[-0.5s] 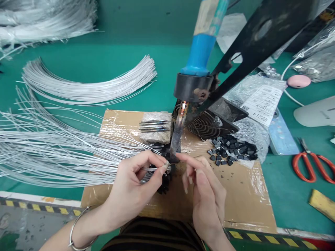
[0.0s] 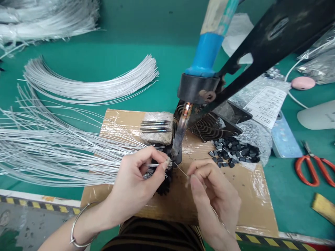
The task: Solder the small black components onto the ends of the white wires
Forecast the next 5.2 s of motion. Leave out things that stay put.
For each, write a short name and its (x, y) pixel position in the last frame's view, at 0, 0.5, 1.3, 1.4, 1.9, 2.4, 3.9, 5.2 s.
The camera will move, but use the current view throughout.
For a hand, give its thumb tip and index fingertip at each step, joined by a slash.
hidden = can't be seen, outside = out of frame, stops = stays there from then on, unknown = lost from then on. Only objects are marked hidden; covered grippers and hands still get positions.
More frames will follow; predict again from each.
small black component: (170, 165) (174, 159) stops
thin silver solder wire: (211, 207) (209, 202) (209, 200) (209, 201) (208, 204) (208, 205) (207, 204) (202, 208)
left hand: (166, 164)/(166, 171) (167, 159)/(168, 165) (167, 159)/(170, 166) (166, 159)/(169, 166) (167, 158)/(169, 165) (166, 159)/(168, 166) stops
right hand: (194, 177)/(195, 195) (186, 177)/(191, 190) (187, 174)/(191, 188) (187, 173)/(191, 190) (185, 174)/(190, 189) (184, 175)/(188, 189) (182, 174)/(185, 187) (181, 175)/(182, 186)

